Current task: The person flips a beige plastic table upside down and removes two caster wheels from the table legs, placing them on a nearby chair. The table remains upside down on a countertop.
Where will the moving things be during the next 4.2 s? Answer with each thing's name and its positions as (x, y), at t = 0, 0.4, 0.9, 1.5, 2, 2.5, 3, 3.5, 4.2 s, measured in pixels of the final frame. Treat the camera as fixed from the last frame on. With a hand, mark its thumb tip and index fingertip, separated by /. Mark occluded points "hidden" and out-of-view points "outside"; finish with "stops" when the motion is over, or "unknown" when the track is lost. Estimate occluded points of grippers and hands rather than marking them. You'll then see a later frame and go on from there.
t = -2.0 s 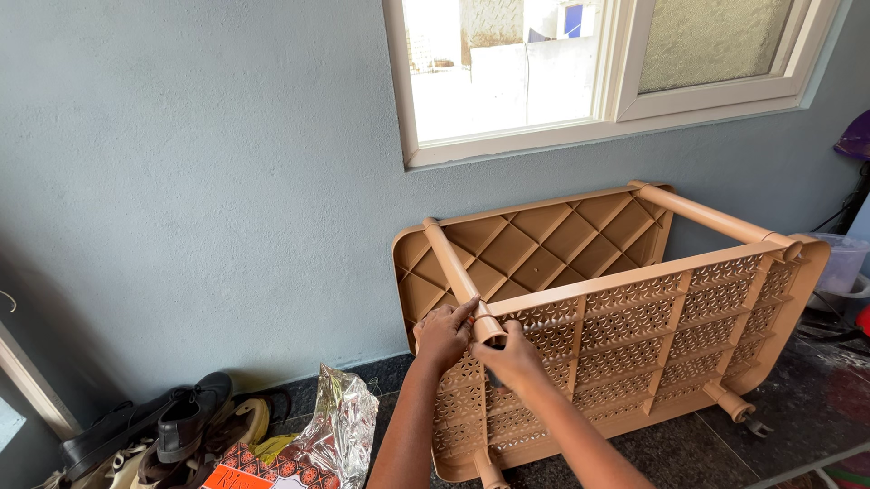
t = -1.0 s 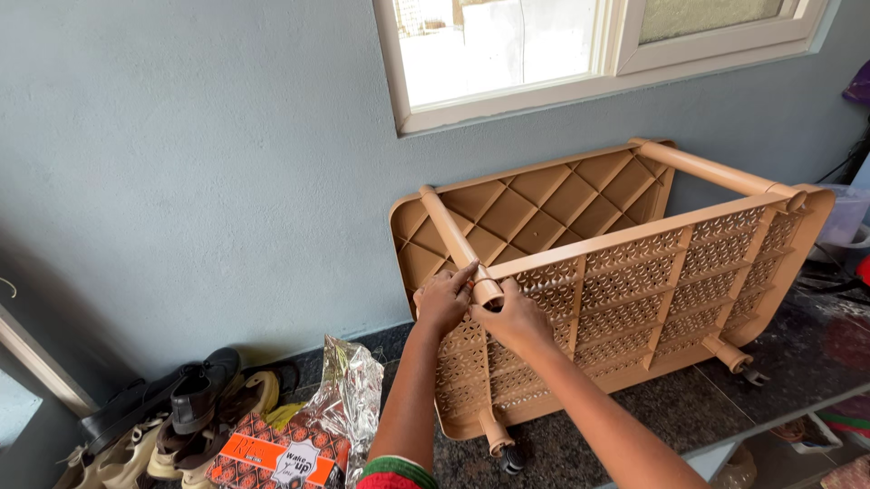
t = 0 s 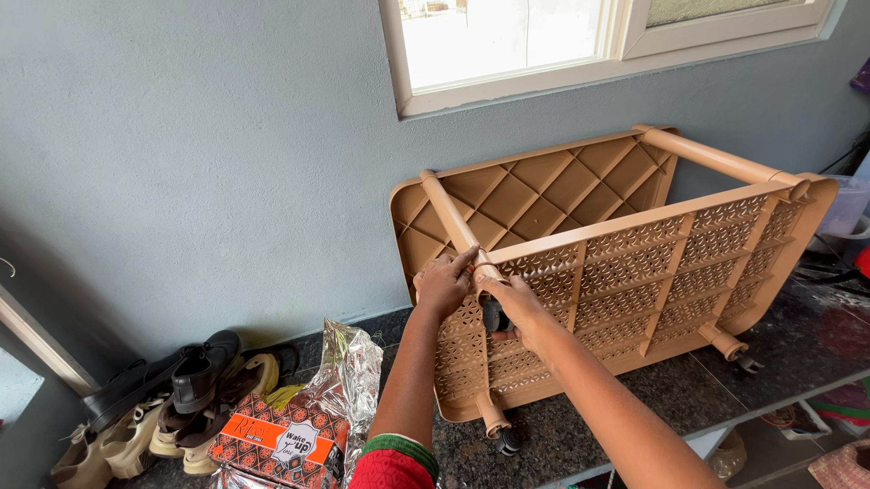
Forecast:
black caster wheel with beige socket: (492, 299) (492, 302) (493, 296) (495, 298) (495, 296) (494, 301) (497, 296) (496, 292) (535, 289)
right hand: (480, 279)/(489, 292) (485, 279)/(491, 291) (477, 287)/(499, 295) (482, 283)/(495, 294) (479, 290)/(500, 292) (489, 279)/(495, 292) (479, 291)/(502, 299) (483, 305)/(508, 288) (516, 305)/(547, 299)

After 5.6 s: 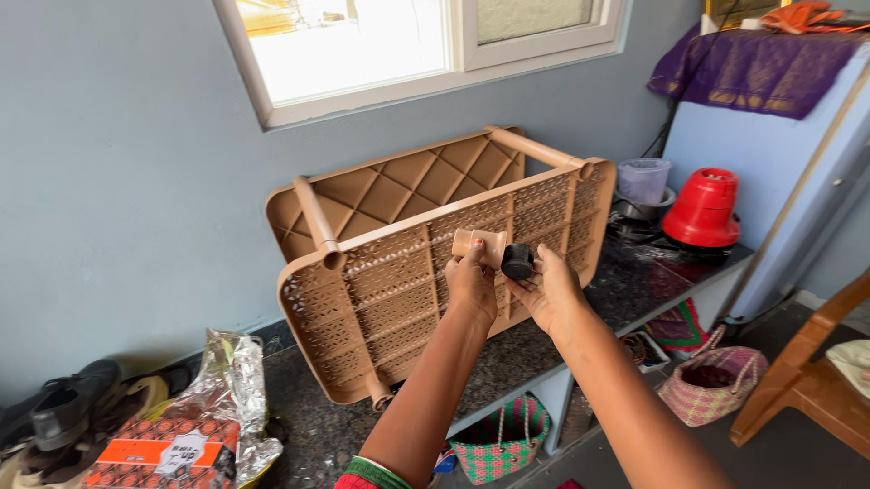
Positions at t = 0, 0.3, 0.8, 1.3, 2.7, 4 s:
black caster wheel with beige socket: (495, 253) (534, 249) (606, 253) (654, 241) (800, 222) outside
left hand: (476, 240)/(476, 239) (513, 240)/(507, 244) (574, 240)/(577, 241) (620, 231)/(618, 232) (766, 207)/(764, 206) outside
right hand: (545, 247)/(523, 258) (577, 252)/(566, 255) (654, 257)/(642, 258) (703, 249)/(690, 247) (853, 233)/(835, 233) outside

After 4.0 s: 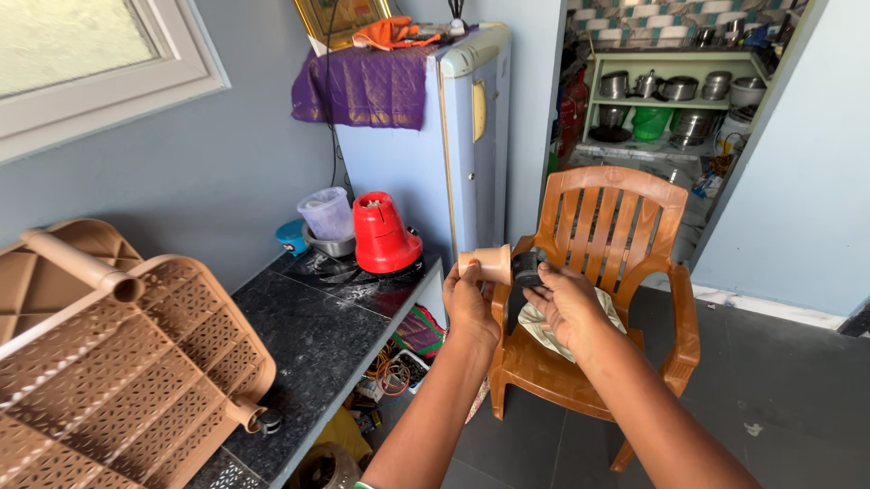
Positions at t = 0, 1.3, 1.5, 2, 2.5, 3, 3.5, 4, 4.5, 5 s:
black caster wheel with beige socket: (502, 265) (560, 247) (565, 257) (561, 295) (553, 325) (551, 333) (563, 326) stops
left hand: (473, 262)/(470, 257) (539, 251)/(533, 247) (547, 262)/(542, 257) (545, 302)/(543, 301) (543, 336)/(536, 331) (547, 348)/(532, 333) (558, 328)/(547, 313) (560, 289)/(550, 267) (559, 262)/(547, 235) (551, 248)/(536, 216)
right hand: (544, 267)/(535, 268) (586, 256)/(581, 257) (589, 265)/(586, 264) (581, 299)/(575, 298) (571, 328)/(569, 329) (567, 343)/(566, 337) (570, 327)/(568, 314) (564, 292)/(567, 273) (567, 263)/(574, 238) (563, 243)/(568, 212)

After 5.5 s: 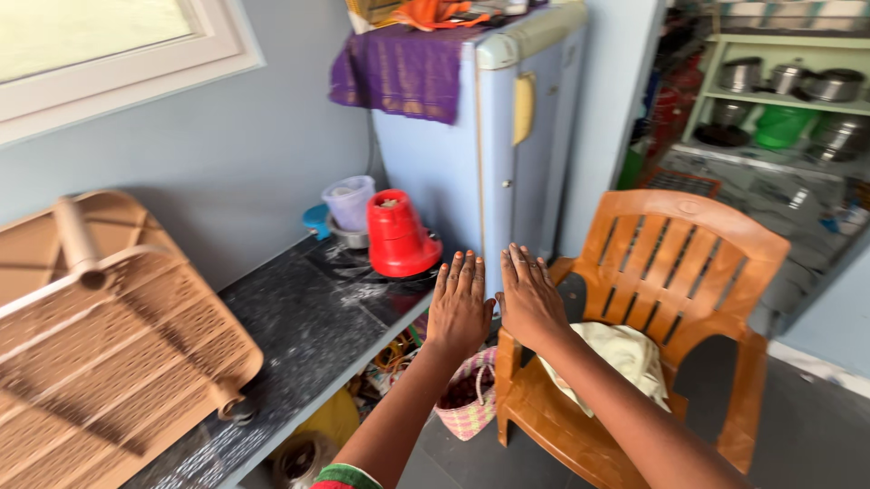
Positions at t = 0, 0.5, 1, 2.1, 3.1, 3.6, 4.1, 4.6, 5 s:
beige plastic table: (102, 346) (102, 346) (102, 346) (102, 346) (102, 346) (102, 346) (102, 346) outside outside
left hand: (491, 298)/(476, 258) (398, 307)/(375, 266) (318, 320)/(290, 279) (157, 355)/(114, 317) (123, 340)/(75, 304) (132, 303)/(99, 272) (138, 288)/(112, 258) (151, 274)/(139, 251) (172, 259)/(158, 241)
right hand: (500, 292)/(508, 251) (409, 302)/(403, 259) (330, 317)/(320, 270) (173, 357)/(163, 305) (154, 331)/(118, 292) (162, 299)/(128, 264) (164, 281)/(133, 251) (172, 264)/(148, 243) (180, 268)/(177, 244)

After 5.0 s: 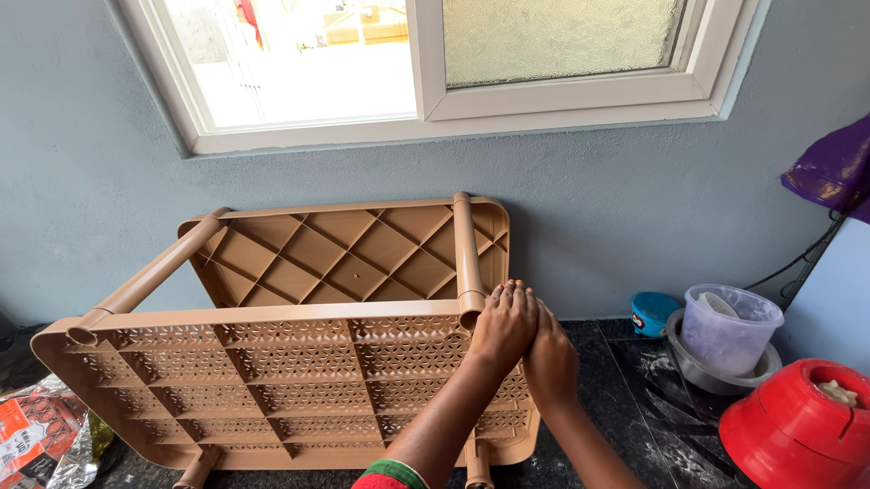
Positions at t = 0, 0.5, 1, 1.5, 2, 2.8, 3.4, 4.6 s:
beige plastic table: (302, 353) (308, 355) (312, 341) (328, 317) (296, 316) (321, 298) (321, 275) (255, 263)
left hand: (526, 313)/(524, 287) (525, 319)/(526, 295) (516, 298)/(515, 271) (434, 154)/(441, 137) (270, 66)/(283, 65) (201, 7)/outside outside (218, 58)/(183, 43)
right hand: (529, 328)/(540, 302) (544, 326)/(542, 318) (528, 308)/(534, 295) (479, 186)/(468, 141) (384, 161)/(382, 128) (408, 118)/(413, 121) (373, 41)/(378, 45) (255, 85)/(276, 74)

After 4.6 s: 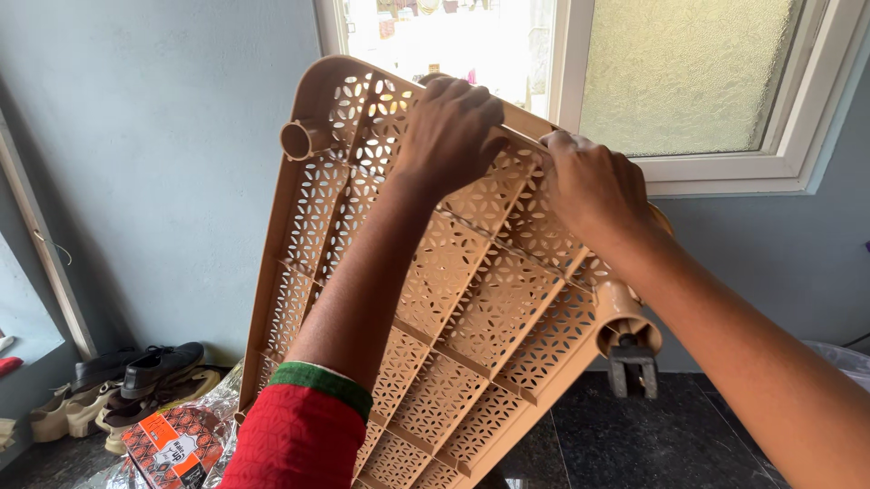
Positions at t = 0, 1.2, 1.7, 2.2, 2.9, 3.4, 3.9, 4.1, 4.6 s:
beige plastic table: (428, 292) (360, 304) (385, 310) (459, 310) (520, 339) (533, 340) (541, 330) (542, 337) (548, 331)
left hand: (506, 137)/(489, 127) (428, 177)/(417, 150) (511, 189)/(494, 164) (628, 166)/(611, 137) (601, 141)/(580, 122) (632, 122)/(661, 103) (705, 144)/(718, 110) (691, 156)/(715, 116) (764, 167)/(769, 160)
right hand: (548, 155)/(552, 148) (460, 170)/(477, 148) (543, 175)/(548, 178) (682, 168)/(673, 155) (650, 128)/(640, 121) (690, 122)/(684, 117) (737, 145)/(762, 129) (750, 153)/(764, 162) (786, 176)/(752, 183)

